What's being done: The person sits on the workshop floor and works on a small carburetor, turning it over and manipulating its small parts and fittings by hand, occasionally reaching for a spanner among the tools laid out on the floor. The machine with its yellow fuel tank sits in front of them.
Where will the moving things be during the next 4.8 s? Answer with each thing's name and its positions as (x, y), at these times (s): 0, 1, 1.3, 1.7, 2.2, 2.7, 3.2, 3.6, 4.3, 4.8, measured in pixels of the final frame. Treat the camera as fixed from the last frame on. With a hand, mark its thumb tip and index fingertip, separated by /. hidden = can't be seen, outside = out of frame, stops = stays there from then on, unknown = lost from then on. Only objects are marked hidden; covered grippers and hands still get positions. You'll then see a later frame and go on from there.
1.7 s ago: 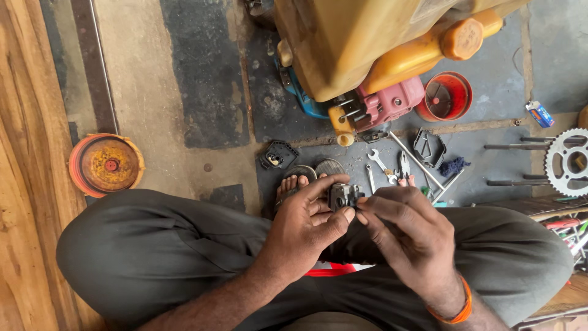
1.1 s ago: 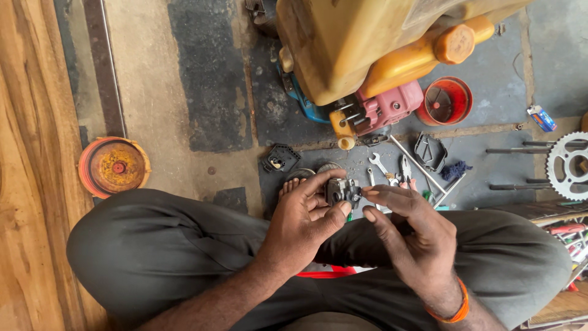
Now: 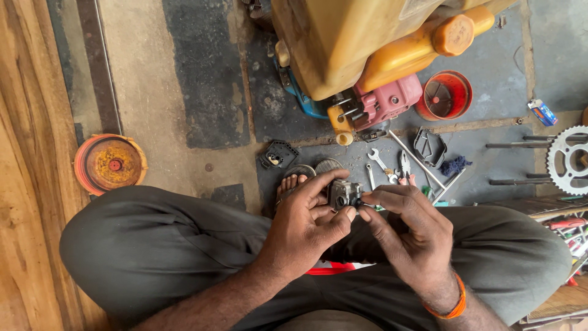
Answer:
left hand: (351, 213)/(347, 176) (354, 213)/(348, 177) (356, 215)/(347, 173) (350, 211)/(346, 173) (354, 211)/(346, 171) (356, 212)/(347, 169) (358, 218)/(345, 163) (357, 216)/(343, 164) (349, 211)/(338, 174) (351, 215)/(350, 182)

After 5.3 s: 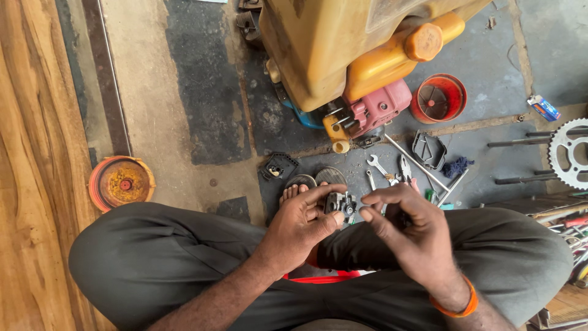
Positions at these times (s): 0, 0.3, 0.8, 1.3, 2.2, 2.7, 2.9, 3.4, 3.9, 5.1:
left hand: (341, 220)/(346, 193) (344, 217)/(344, 191) (344, 213)/(343, 185) (345, 214)/(343, 187) (347, 215)/(344, 187) (346, 214)/(343, 184) (348, 214)/(345, 183) (346, 213)/(340, 182) (349, 221)/(333, 173) (347, 219)/(338, 179)

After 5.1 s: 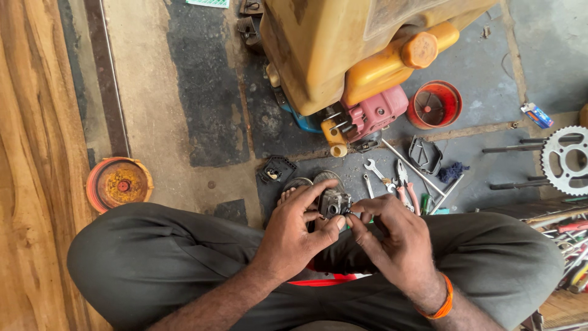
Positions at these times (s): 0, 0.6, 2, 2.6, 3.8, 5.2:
small grey metal carburetor body: (333, 203) (331, 203) (299, 185) (320, 197) (337, 208) (339, 202)
small black and metal carburetor fitting: (348, 211) (346, 212) (376, 188) (377, 194) (383, 194) (366, 211)
left hand: (344, 222)/(336, 181) (336, 220)/(330, 180) (301, 196)/(302, 172) (322, 208)/(321, 184) (336, 227)/(340, 190) (346, 222)/(335, 184)
right hand: (355, 226)/(360, 210) (350, 220)/(353, 211) (392, 184)/(371, 174) (390, 196)/(375, 183) (390, 198)/(384, 178) (377, 209)/(366, 201)

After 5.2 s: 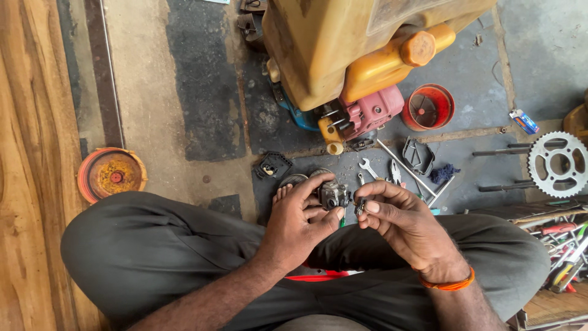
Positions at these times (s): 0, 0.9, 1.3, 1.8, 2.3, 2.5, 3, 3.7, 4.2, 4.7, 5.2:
small black and metal carburetor fitting: (361, 205) (352, 196) (350, 199) stops
left hand: (342, 215)/(332, 178) (339, 210)/(332, 178) (341, 212)/(332, 178) (341, 213)/(337, 182) (341, 210)/(344, 179) (344, 214)/(346, 183) (344, 211)/(344, 181) (340, 213)/(343, 182) (342, 212)/(341, 181) (340, 210)/(343, 183) (343, 220)/(346, 180)
right hand: (372, 203)/(361, 195) (363, 207)/(361, 192) (359, 212)/(360, 197) stops

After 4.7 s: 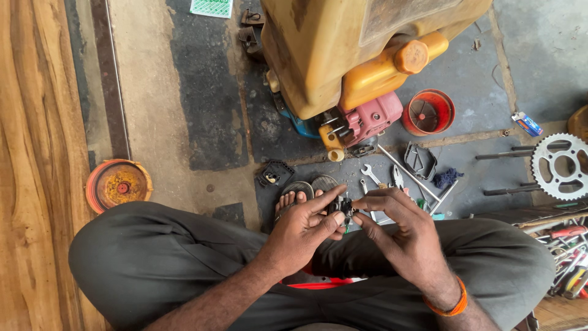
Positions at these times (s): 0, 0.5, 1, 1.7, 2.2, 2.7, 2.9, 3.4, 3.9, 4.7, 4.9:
small grey metal carburetor body: (338, 206) (339, 207) (341, 209) (342, 204) (345, 190) (337, 207) (336, 207) (340, 209) (337, 209) (346, 192) (342, 192)
small black and metal carburetor fitting: (349, 211) (351, 210) (351, 215) (353, 208) (357, 187) (348, 211) (348, 212) (352, 215) (350, 214) (364, 193) (386, 181)
left hand: (341, 216)/(344, 189) (344, 226)/(347, 186) (342, 228)/(351, 196) (347, 221)/(349, 195) (345, 199)/(352, 179) (344, 224)/(348, 193) (341, 225)/(346, 196) (342, 227)/(347, 196) (341, 227)/(346, 198) (348, 207)/(349, 180) (344, 206)/(344, 182)
right hand: (358, 223)/(358, 204) (360, 221)/(360, 202) (359, 230)/(361, 212) (366, 222)/(367, 204) (365, 192)/(369, 185) (363, 225)/(363, 208) (357, 225)/(358, 207) (364, 227)/(373, 207) (357, 229)/(358, 209) (372, 199)/(376, 185) (391, 190)/(394, 175)

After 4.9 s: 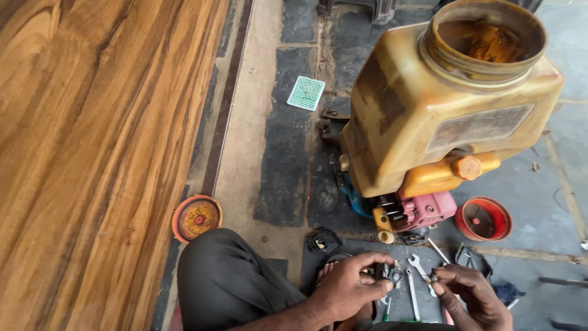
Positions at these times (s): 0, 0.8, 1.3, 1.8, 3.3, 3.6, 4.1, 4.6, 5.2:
small grey metal carburetor body: (388, 274) (367, 260) (365, 257) (356, 248) (375, 268) (375, 268) (370, 269) (368, 268) (375, 269)
small black and metal carburetor fitting: (434, 277) (437, 272) (404, 286) (400, 294) stops
left hand: (388, 288)/(391, 265) (367, 276)/(369, 248) (364, 273)/(369, 246) (355, 263)/(358, 236) (370, 282)/(377, 258) (369, 280)/(377, 258) (368, 276)/(374, 264) (368, 272)/(368, 262) (373, 278)/(377, 263)
right hand: (439, 288)/(443, 272) (440, 281)/(437, 272) (395, 279)/(396, 278) (395, 291)/(394, 288) (380, 285)/(393, 263) (379, 285)/(390, 267) (374, 289)/(385, 269) (374, 290)/(385, 269) (385, 291)/(393, 274)

